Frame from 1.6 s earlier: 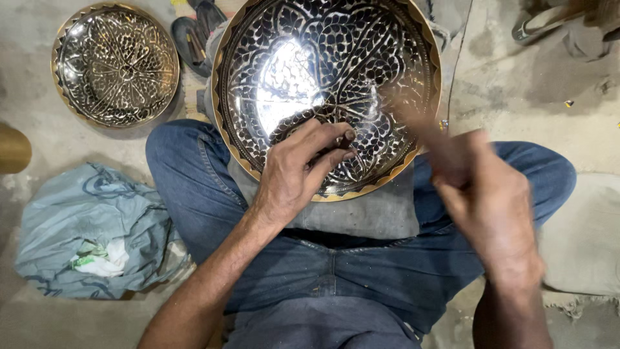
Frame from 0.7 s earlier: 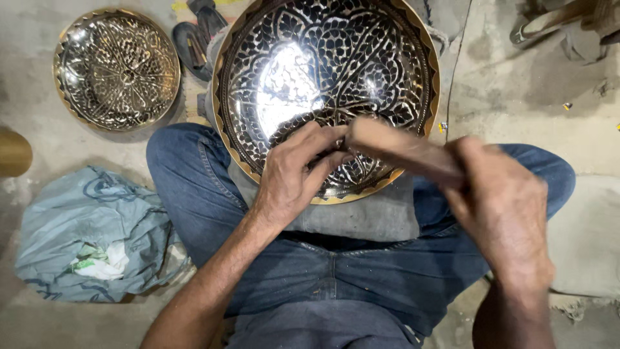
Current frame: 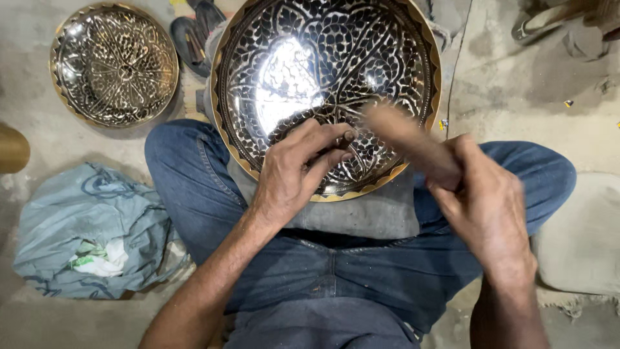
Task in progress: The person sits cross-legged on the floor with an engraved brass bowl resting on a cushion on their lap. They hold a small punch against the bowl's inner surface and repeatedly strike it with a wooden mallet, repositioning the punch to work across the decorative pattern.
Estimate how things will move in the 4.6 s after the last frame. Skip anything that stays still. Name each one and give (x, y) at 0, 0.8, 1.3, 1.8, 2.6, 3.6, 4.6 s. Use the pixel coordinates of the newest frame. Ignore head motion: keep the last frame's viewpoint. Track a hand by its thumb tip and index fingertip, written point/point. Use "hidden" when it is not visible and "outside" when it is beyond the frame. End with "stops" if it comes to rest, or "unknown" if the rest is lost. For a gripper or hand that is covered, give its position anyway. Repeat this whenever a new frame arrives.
small metal punch: (346, 139) (346, 141) (330, 132) (345, 140) (351, 140) (344, 139) (354, 135)
wooden mallet: (417, 147) (416, 150) (438, 141) (411, 152) (439, 143) (411, 147) (428, 143)
left hand: (343, 157)/(347, 131) (342, 159)/(348, 133) (336, 143)/(341, 123) (347, 154)/(351, 127) (350, 157)/(354, 130) (351, 151)/(356, 126) (352, 151)/(357, 122)
right hand: (432, 179)/(450, 152) (429, 190)/(448, 162) (444, 175)/(465, 153) (431, 183)/(443, 147) (446, 175)/(471, 146) (441, 174)/(455, 149) (436, 181)/(457, 150)

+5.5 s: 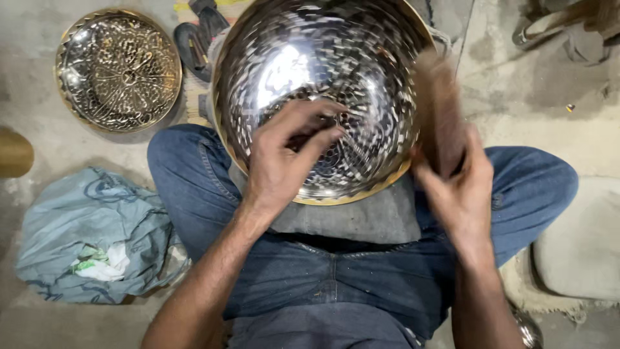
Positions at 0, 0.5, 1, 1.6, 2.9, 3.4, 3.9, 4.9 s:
small metal punch: (337, 119) (364, 121) (358, 124) (364, 121) (369, 120) (370, 121) (361, 125) (345, 101)
wooden mallet: (441, 118) (458, 106) (421, 135) (454, 126) (449, 131) (463, 122) (416, 132) (436, 125)
left hand: (334, 134)/(336, 114) (361, 140)/(370, 113) (360, 144)/(366, 118) (362, 143)/(369, 115) (365, 142)/(375, 116) (359, 141)/(371, 115) (365, 139)/(375, 112) (349, 124)/(354, 99)
right hand: (412, 155)/(439, 130) (430, 141)/(464, 122) (450, 172)/(460, 132) (452, 161)/(469, 132) (445, 161)/(472, 137) (435, 146)/(463, 127) (439, 161)/(454, 142) (439, 158)/(462, 139)

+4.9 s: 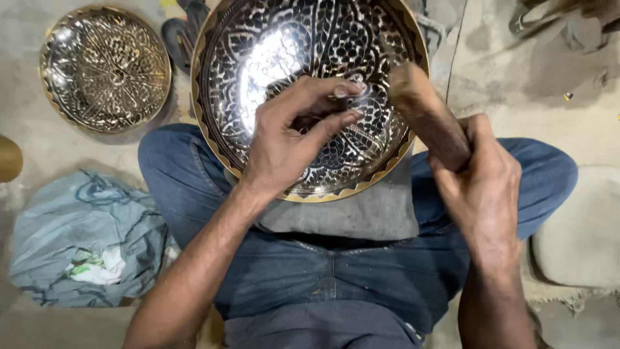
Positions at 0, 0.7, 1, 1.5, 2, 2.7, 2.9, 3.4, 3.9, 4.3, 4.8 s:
small metal punch: (339, 96) (351, 116) (351, 116) (358, 110) (360, 109) (362, 108) (363, 108) (357, 112) (366, 108) (367, 108) (356, 113)
wooden mallet: (432, 118) (417, 117) (424, 121) (429, 116) (467, 106) (442, 112) (461, 112) (415, 123) (460, 117) (463, 117) (408, 122)
left hand: (344, 119)/(349, 93) (358, 135)/(358, 109) (357, 131)/(361, 101) (358, 130)/(362, 100) (358, 130)/(363, 100) (360, 130)/(371, 98) (358, 131)/(369, 99) (360, 127)/(369, 98) (358, 127)/(374, 100) (357, 128)/(372, 101) (361, 130)/(372, 105)
right hand: (436, 151)/(459, 131) (451, 143)/(465, 117) (459, 144)/(477, 124) (460, 141)/(478, 116) (449, 135)/(475, 111) (443, 147)/(465, 124) (446, 141)/(469, 124) (439, 137)/(457, 122) (432, 129)/(465, 118) (435, 137)/(468, 129) (432, 154)/(448, 132)

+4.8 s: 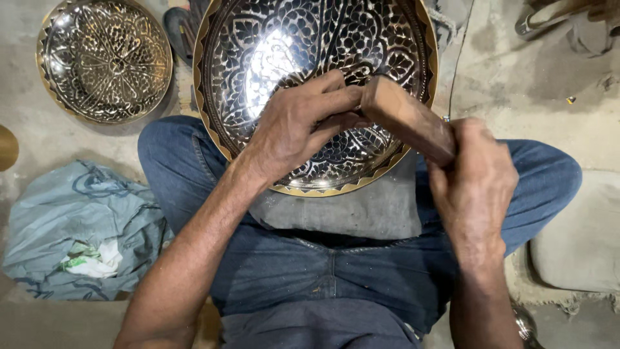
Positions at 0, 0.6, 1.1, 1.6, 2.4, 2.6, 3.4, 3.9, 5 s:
small metal punch: (360, 111) (360, 112) (313, 81) (331, 109) (339, 102) (338, 101) (347, 96) stops
wooden mallet: (412, 121) (412, 126) (457, 111) (394, 106) (418, 97) (417, 96) (444, 72) (457, 65) (432, 93)
left hand: (364, 128)/(376, 103) (365, 128)/(379, 103) (328, 94)/(324, 74) (343, 110)/(336, 93) (346, 113)/(344, 88) (344, 113)/(342, 86) (348, 115)/(347, 87) (345, 120)/(344, 91) (344, 112)/(349, 84)
right hand: (435, 154)/(451, 133) (431, 152)/(451, 139) (424, 138)/(456, 136) (431, 145)/(442, 101) (469, 106)/(485, 93) (468, 112)/(487, 98) (454, 99)/(483, 81) (457, 109)/(489, 69) (449, 118)/(468, 81)

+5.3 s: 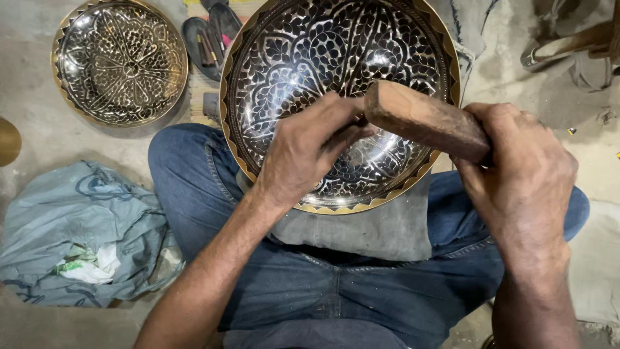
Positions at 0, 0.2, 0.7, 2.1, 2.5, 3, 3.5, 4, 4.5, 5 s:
small metal punch: (360, 118) (363, 114) (356, 116) (369, 107) (363, 112) (369, 107) (365, 110) (370, 106) (366, 109) (370, 105)
wooden mallet: (431, 122) (457, 116) (433, 128) (555, 99) (430, 125) (493, 114) (428, 127) (465, 119) (425, 126) (445, 124)
left hand: (363, 133)/(369, 111) (358, 134)/(367, 108) (358, 130)/(364, 100) (363, 127)/(372, 97) (365, 126)/(371, 92) (362, 128)/(373, 99) (364, 126)/(374, 93) (364, 127)/(378, 94) (367, 124)/(380, 90) (362, 129)/(380, 96)
right hand: (462, 150)/(479, 123) (471, 131)/(494, 110) (466, 140)/(488, 130) (487, 129)/(508, 120) (461, 146)/(476, 131) (459, 141)/(497, 132) (467, 161)/(484, 143) (462, 151)/(488, 130) (456, 162)/(476, 145) (450, 155)/(478, 131)

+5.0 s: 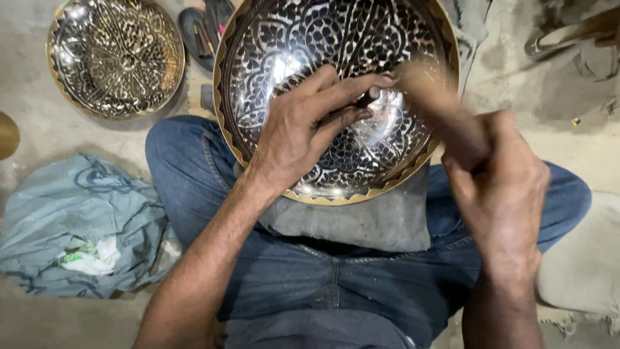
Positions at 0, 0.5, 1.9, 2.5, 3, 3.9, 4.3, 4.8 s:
small metal punch: (369, 96) (371, 98) (342, 119) (359, 106) (358, 107) (361, 108) (347, 89) (350, 94)
wooden mallet: (446, 114) (446, 118) (415, 125) (463, 105) (542, 90) (429, 124) (431, 124) (443, 111)
left hand: (362, 120)/(380, 86) (362, 121)/(374, 93) (353, 130)/(359, 109) (356, 128)/(362, 99) (355, 127)/(364, 98) (353, 129)/(366, 101) (347, 109)/(353, 76) (349, 114)/(356, 84)
right hand: (450, 146)/(479, 121) (454, 150)/(474, 128) (445, 140)/(463, 121) (456, 148)/(490, 118) (463, 122)/(501, 104) (450, 162)/(471, 139) (450, 149)/(472, 125) (454, 131)/(482, 111)

